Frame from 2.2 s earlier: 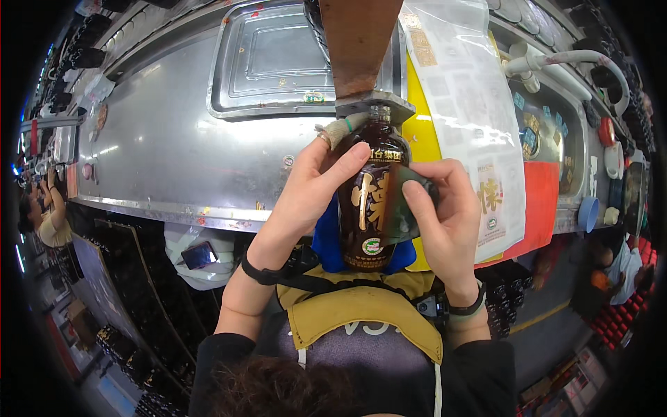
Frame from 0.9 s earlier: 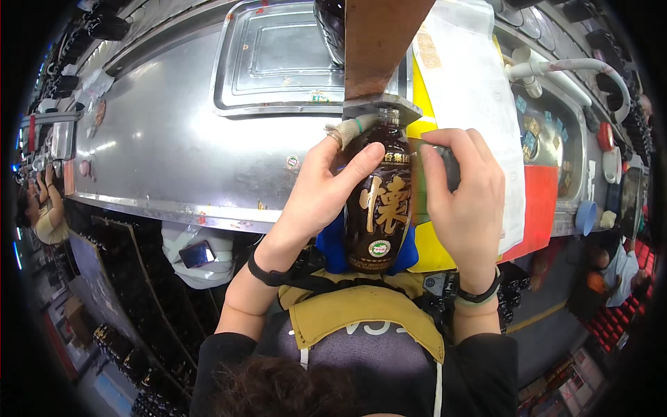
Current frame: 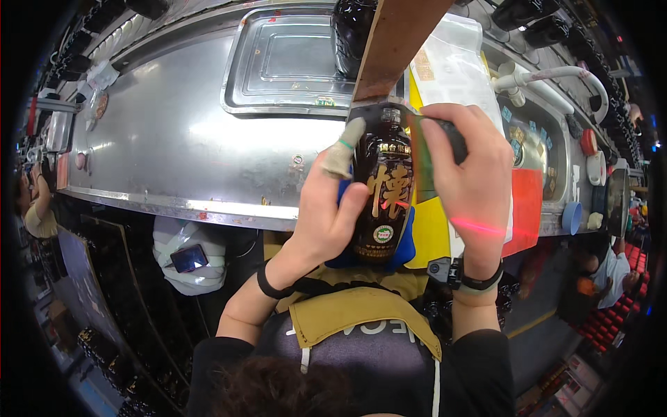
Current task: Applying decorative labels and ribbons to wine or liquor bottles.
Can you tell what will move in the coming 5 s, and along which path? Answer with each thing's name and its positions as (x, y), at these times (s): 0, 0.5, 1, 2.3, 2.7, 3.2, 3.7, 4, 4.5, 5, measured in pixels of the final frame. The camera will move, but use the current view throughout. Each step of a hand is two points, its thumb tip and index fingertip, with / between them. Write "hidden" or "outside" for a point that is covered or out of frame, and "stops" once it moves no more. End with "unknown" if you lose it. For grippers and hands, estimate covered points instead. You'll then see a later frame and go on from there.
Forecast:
dark green squeegee scraper: (434, 152) (433, 138) (444, 135) (435, 168) (410, 193) hidden hidden hidden hidden (398, 219)
left hand: (359, 177)/(351, 129) (397, 209)/(375, 153) (390, 218)/(371, 163) (393, 262)/(403, 188) (374, 229)/(378, 177) (312, 232)/(331, 168) (289, 245)/(317, 170) (285, 249)/(321, 170) (298, 250)/(330, 174) (317, 258)/(339, 182)
right hand: (429, 125)/(431, 115) (437, 134)/(434, 120) (441, 139)/(452, 116) (445, 155)/(445, 142) (416, 187)/(421, 166) (364, 268)/(349, 260) (374, 251)/(368, 237) (368, 270)/(365, 262) (372, 284)/(361, 279) (405, 236)/(397, 234)

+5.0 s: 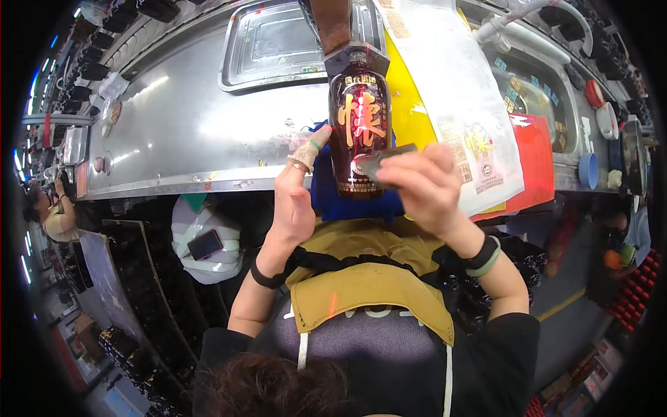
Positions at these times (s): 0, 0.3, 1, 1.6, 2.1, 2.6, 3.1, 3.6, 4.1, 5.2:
dark green squeegee scraper: (384, 158) (388, 187) (412, 120) (418, 134) (422, 135) (408, 105) (380, 52) (370, 63) hidden hidden
left hand: (293, 190)/(323, 133) (299, 192)/(321, 133) (362, 171)/(330, 117) (385, 202)/(360, 132) (388, 201)/(384, 134) (342, 175)/(318, 119) (381, 173)/(355, 115) (380, 174)/(352, 119) (346, 175)/(330, 131) (305, 160)/(320, 128)
right hand: (396, 178)/(383, 173) (384, 187)/(404, 164) (409, 112)/(417, 101) (420, 122)/(422, 112) (424, 124)/(426, 113) (390, 108)/(374, 93) (383, 59)/(369, 33) (376, 62)/(362, 39) (374, 144)/(353, 130) (379, 171)/(360, 168)

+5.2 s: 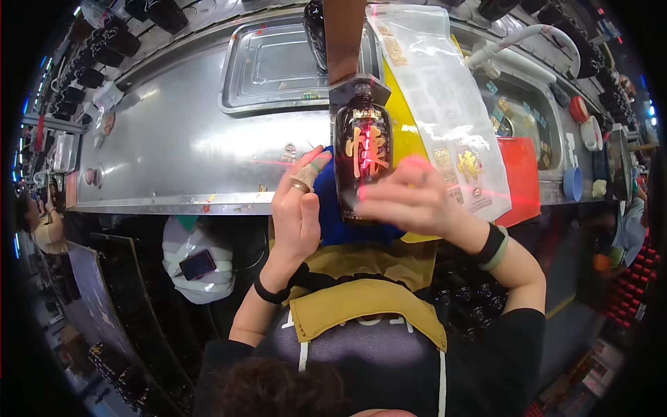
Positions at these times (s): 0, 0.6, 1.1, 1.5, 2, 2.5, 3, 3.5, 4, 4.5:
dark green squeegee scraper: hidden hidden (398, 146) (420, 144) (418, 131) (395, 131) (397, 130) (427, 118) (421, 154) (418, 157)
left hand: (313, 192)/(323, 158) (319, 197)/(324, 161) (343, 204)/(326, 154) (381, 194)/(353, 127) (395, 198)/(375, 143) (385, 193)/(352, 137) (383, 191)/(348, 137) (365, 174)/(349, 124) (374, 202)/(371, 150) (375, 205)/(375, 158)
right hand: (381, 201)/(364, 199) (384, 202)/(373, 202) (398, 135)/(405, 122) (423, 132)/(426, 122) (423, 118)/(425, 109) (393, 118)/(399, 104) (393, 116)/(401, 103) (429, 105)/(435, 95) (429, 141)/(428, 130) (427, 146)/(426, 133)

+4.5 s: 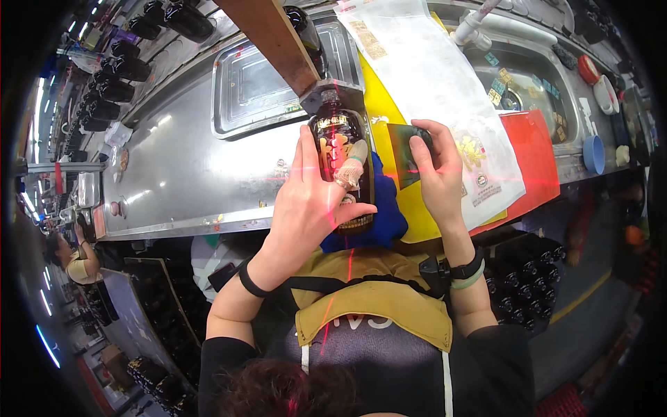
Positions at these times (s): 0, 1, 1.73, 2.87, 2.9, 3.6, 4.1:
dark green squeegee scraper: (407, 152) (344, 126) (326, 110) (368, 114) (367, 112) (329, 133) hidden
left hand: (367, 208)/(358, 160) (306, 201)/(303, 153) (294, 206)/(304, 151) (331, 182)/(313, 137) (333, 182)/(313, 136) (331, 200)/(315, 151) (257, 212)/(275, 150)
right hand: (414, 139)/(413, 125) (366, 140)/(350, 120) (330, 103)/(318, 89) (369, 102)/(365, 85) (364, 104)/(359, 86) (355, 148)/(333, 136) (343, 238)/(323, 231)

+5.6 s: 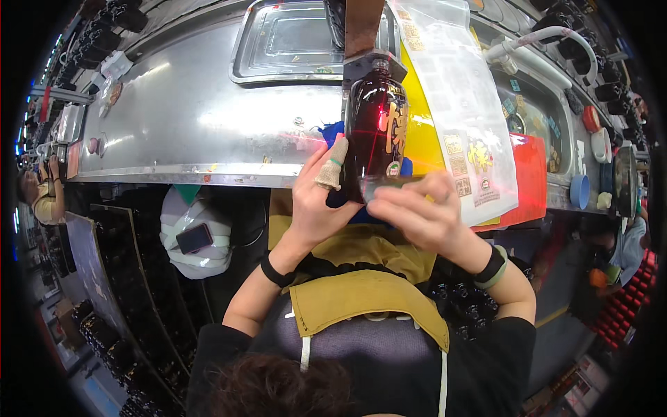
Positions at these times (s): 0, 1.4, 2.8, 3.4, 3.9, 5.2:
dark green squeegee scraper: (384, 186) (415, 153) (437, 103) (382, 71) (383, 78) hidden
left hand: (356, 189)/(346, 140) (362, 197)/(329, 134) (380, 163)/(350, 92) (383, 188)/(358, 117) (365, 195)/(335, 133) (364, 195)/(346, 128)
right hand: (392, 216)/(377, 203) (406, 158)/(418, 140) (444, 97)/(442, 79) (391, 66)/(385, 53) (410, 97)/(399, 80) (438, 70)/(429, 55)

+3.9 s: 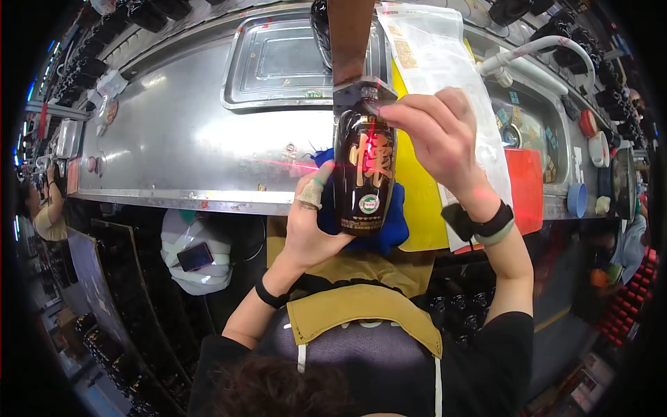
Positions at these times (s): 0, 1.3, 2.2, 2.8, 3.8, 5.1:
dark green squeegee scraper: (375, 108) hidden hidden (415, 165) (421, 168) (419, 170)
small square gold decal label: hidden hidden (499, 115) (376, 157) stops
left hand: (360, 222)/(329, 163) (359, 222)/(340, 159) (363, 225)/(335, 163) (342, 170)/(335, 136) (355, 147)/(349, 116) (362, 152)/(350, 116)
right hand: (403, 126)/(392, 111) (434, 88)/(424, 73) (500, 116)/(506, 119) (384, 157)/(392, 158) (387, 155)/(399, 153) (383, 163)/(400, 152)

